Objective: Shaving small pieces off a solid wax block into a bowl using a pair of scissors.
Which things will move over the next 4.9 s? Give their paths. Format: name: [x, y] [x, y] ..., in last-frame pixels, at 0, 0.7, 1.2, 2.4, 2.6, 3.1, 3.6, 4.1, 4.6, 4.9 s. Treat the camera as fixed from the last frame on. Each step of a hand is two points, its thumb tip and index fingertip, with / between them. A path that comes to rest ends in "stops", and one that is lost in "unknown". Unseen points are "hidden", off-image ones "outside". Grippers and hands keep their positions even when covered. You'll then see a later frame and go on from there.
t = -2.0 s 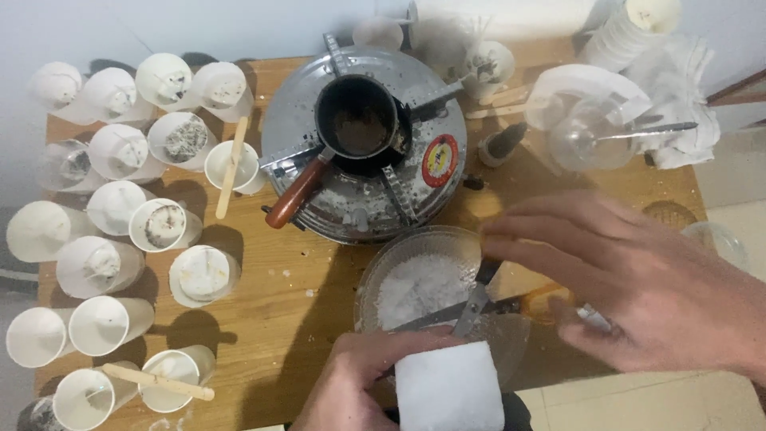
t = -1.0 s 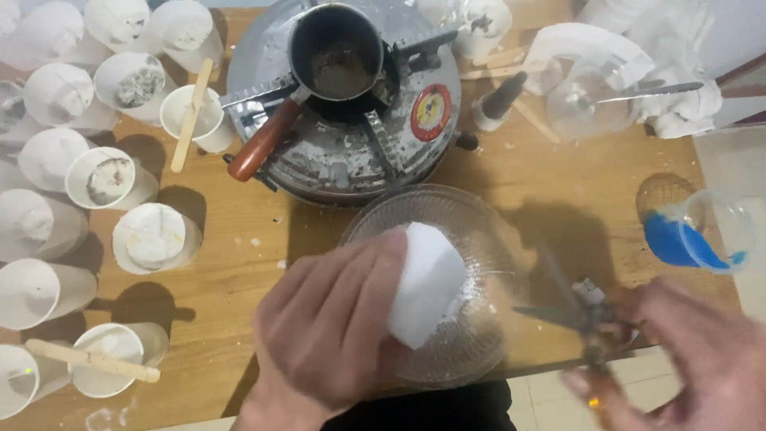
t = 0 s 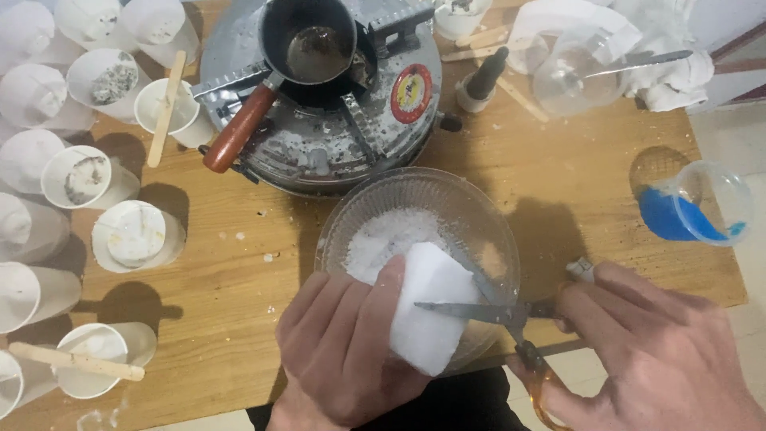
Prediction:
white wax block: [431, 308] [426, 299] [418, 301] [418, 277] [418, 280] [424, 281] [400, 283] [394, 274] stops
orange-handled scissors: [512, 315] [506, 310] [514, 325] [497, 331] [500, 330] [493, 331] [487, 326] [486, 326] [487, 326] [491, 323]
left hand: [410, 340]/[401, 265] [427, 329]/[395, 262] [438, 312]/[392, 264] [394, 278]/[392, 249] [407, 286]/[391, 254] [393, 280]/[396, 249] [400, 297]/[372, 252] [393, 289]/[369, 247] [378, 295]/[368, 247] [401, 290]/[368, 246]
right hand: [520, 341]/[552, 319] [547, 335]/[577, 344] [550, 346]/[582, 362] [506, 359]/[544, 348] [504, 361]/[532, 341] [500, 384]/[533, 348] [498, 373]/[540, 345] [493, 382]/[529, 354] [495, 375]/[548, 354] [500, 371]/[547, 351]

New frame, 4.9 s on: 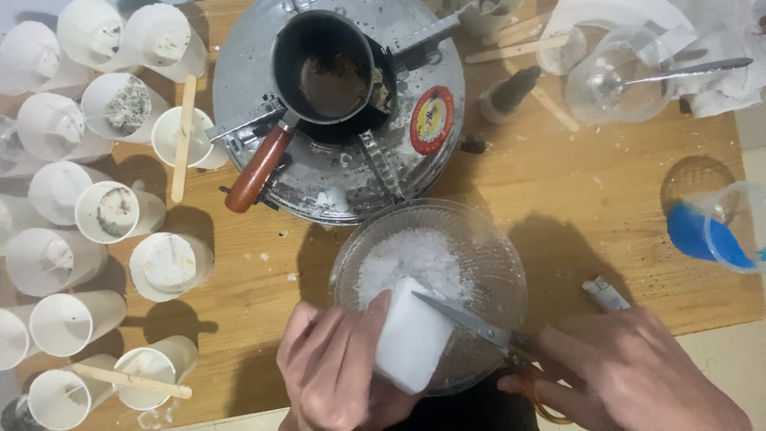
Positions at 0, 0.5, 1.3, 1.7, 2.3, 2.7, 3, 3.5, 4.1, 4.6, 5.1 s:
white wax block: [413, 334] [408, 332] [416, 336] [411, 330] [401, 332] [395, 340] [409, 328] [408, 341] [400, 350] [395, 347] [396, 329]
orange-handled scissors: [503, 339] [498, 340] [499, 338] [501, 330] [502, 330] [518, 331] [525, 311] [529, 328] stops
left hand: [419, 359]/[387, 297] [402, 356]/[381, 298] [405, 363]/[390, 300] [399, 353]/[382, 296] [395, 348]/[378, 295] [414, 367]/[392, 288] [367, 360]/[413, 289] [404, 377]/[418, 302] [394, 388]/[405, 306] [394, 384]/[408, 306] [394, 362]/[402, 289]
right hand: [509, 386]/[555, 370] [501, 398]/[558, 371] [504, 387]/[559, 359] [509, 375]/[560, 362] [506, 379]/[568, 368] [524, 379]/[562, 314] [530, 350]/[579, 289] [529, 365]/[590, 301] [558, 338]/[597, 312] [566, 324]/[616, 331] [566, 323]/[618, 339]

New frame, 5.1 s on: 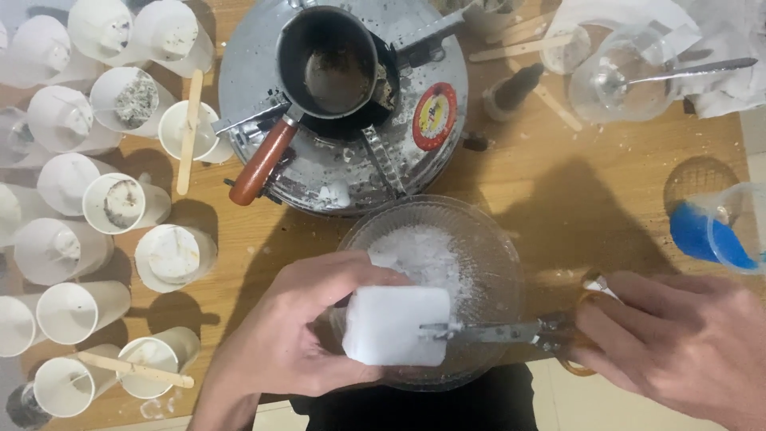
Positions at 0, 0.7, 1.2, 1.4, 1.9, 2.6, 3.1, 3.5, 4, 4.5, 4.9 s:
white wax block: [397, 324] [418, 308] [402, 291] [403, 291] [387, 292] [402, 306] [400, 328] [408, 329] [380, 323] [395, 294] [390, 299]
orange-handled scissors: [529, 332] [493, 350] [490, 347] [494, 343] [501, 346] [483, 400] [479, 378] [482, 389] [505, 336] [509, 339] [512, 368]
left hand: [394, 357]/[403, 285] [382, 331]/[395, 276] [384, 320]/[373, 265] [381, 313]/[370, 264] [397, 304]/[355, 264] [423, 322]/[372, 277] [407, 333]/[378, 291] [397, 344]/[386, 290] [414, 374]/[376, 280] [310, 265]/[391, 219] [323, 252]/[413, 237]
right hand: [566, 322]/[618, 339] [495, 405]/[535, 370] [498, 395]/[511, 333] [493, 413]/[530, 362] [526, 424]/[555, 398] outside/[549, 408] [526, 426]/[527, 396] [525, 422]/[529, 408] [494, 378]/[539, 383] [505, 381]/[556, 395] [516, 390]/[543, 396]

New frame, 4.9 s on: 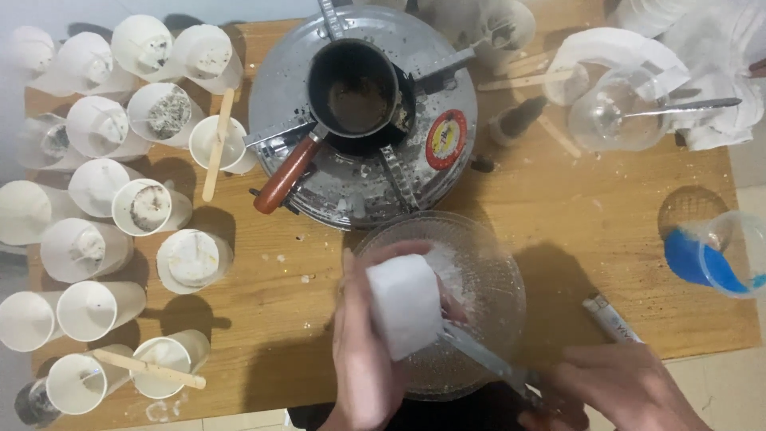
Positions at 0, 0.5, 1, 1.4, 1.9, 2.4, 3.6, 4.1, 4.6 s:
white wax block: [405, 304] [386, 306] [384, 303] [349, 295] [340, 288] [375, 297] [370, 301] [360, 314] [361, 331]
orange-handled scissors: [516, 377] [498, 382] [493, 391] [472, 388] [499, 366] [466, 368] [470, 383] [462, 387] [462, 385]
left hand: [345, 256]/[427, 247] [324, 282]/[395, 243] [319, 282]/[391, 247] [285, 276]/[355, 236] [263, 273]/[333, 228] [292, 295]/[368, 238] [297, 296]/[365, 245] [290, 322]/[345, 260] [312, 341]/[347, 290]
right hand: [519, 399]/[545, 405] [500, 402]/[558, 423] [493, 412]/outside [475, 407]/[540, 430] [485, 405]/[527, 412] [505, 376]/[521, 424] [461, 416]/outside [486, 416]/outside [490, 421]/[523, 423]

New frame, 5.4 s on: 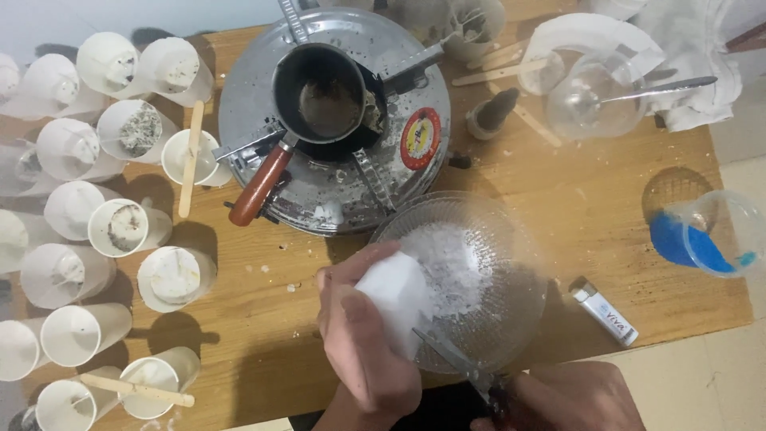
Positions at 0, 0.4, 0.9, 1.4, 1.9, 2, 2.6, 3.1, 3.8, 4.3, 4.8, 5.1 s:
white wax block: [394, 299] [399, 294] [399, 287] [409, 288] [404, 284] [406, 288] [401, 287] [390, 281] [373, 273] [368, 268] stops
orange-handled scissors: [479, 377] [495, 373] [498, 365] [500, 368] [507, 354] [502, 354] [506, 353] [491, 368] [483, 366] [502, 361] [483, 362] [488, 357]
left hand: [344, 303]/[387, 250] [342, 288]/[391, 242] [353, 280]/[398, 238] [371, 273]/[412, 240] [365, 268]/[408, 235] [370, 273]/[411, 239] [355, 268]/[406, 240] [339, 263]/[396, 234] [315, 258]/[372, 226] [304, 248]/[365, 221] [306, 249]/[365, 219] [298, 249]/[361, 221]
right hand: [477, 420]/[532, 416] [491, 425]/[554, 417] [501, 408]/[546, 404] [503, 421]/[554, 415] [504, 408]/[551, 395] [500, 410]/[540, 393] [505, 403]/[549, 396] [498, 418]/[552, 410] [484, 415]/[536, 410] [498, 412]/[554, 406] [482, 412]/[537, 408] [493, 395]/[541, 401]

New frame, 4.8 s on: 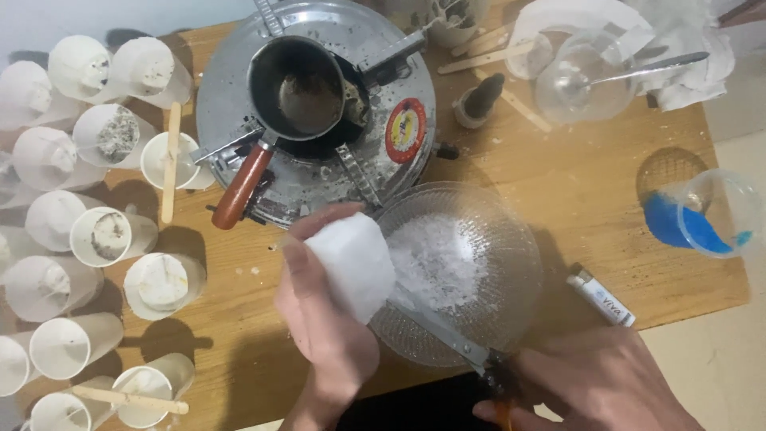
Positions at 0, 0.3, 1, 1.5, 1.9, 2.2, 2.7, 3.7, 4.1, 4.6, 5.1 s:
white wax block: [353, 265] [350, 268] [398, 262] [446, 230] [443, 222] [450, 225] [437, 222] [431, 221] [448, 236] [437, 224] [452, 238]
orange-handled scissors: [479, 357] [483, 351] [500, 308] [532, 297] [534, 298] [532, 284] [523, 295] [522, 293] [520, 290] [518, 294] [528, 291]
left hand: [286, 254]/[350, 218] [278, 253]/[346, 220] [351, 212]/[429, 216] [398, 173]/[475, 197] [396, 168]/[463, 199] [411, 173]/[474, 203] [394, 171]/[461, 187] [388, 169]/[457, 193] [410, 184]/[463, 221] [395, 169]/[457, 216] [410, 186]/[463, 224]
right hand: [479, 407]/[534, 400] [489, 390]/[538, 394] [503, 340]/[557, 290] [529, 337]/[592, 301] [566, 331]/[618, 322] [527, 327]/[605, 292] [534, 336]/[604, 316] [550, 321]/[610, 317] [515, 331]/[594, 292] [540, 323]/[603, 316] [516, 323]/[591, 286]

